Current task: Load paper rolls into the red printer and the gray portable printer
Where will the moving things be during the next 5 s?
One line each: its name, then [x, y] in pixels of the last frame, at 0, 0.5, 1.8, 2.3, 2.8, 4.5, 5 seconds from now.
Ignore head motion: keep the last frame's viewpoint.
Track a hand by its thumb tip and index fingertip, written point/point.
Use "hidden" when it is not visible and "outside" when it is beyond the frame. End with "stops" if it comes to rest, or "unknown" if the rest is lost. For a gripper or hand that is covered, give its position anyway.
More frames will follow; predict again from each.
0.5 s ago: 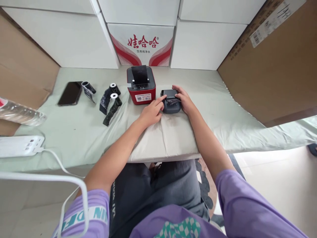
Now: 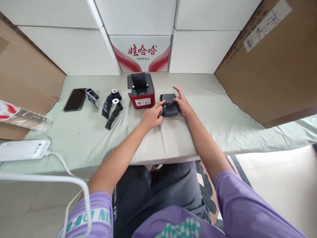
gray portable printer: [169, 105] [170, 105] [174, 95] [177, 94] stops
red printer: [141, 91] [141, 91] [142, 91] [140, 87] [139, 86] [132, 83] [132, 83]
black paper roll with white core: hidden hidden hidden hidden hidden [78, 64] [101, 97]
left hand: [160, 116]/[162, 115] [158, 114]/[160, 114] [130, 89]/[133, 94] [131, 92]/[133, 94] [131, 93]/[133, 92] unknown
right hand: [170, 99]/[170, 85] [170, 113]/[172, 94] [164, 101]/[175, 82] [150, 79]/[146, 80] [145, 88]/[140, 85] [80, 69]/[78, 65] [106, 89]/[103, 87]

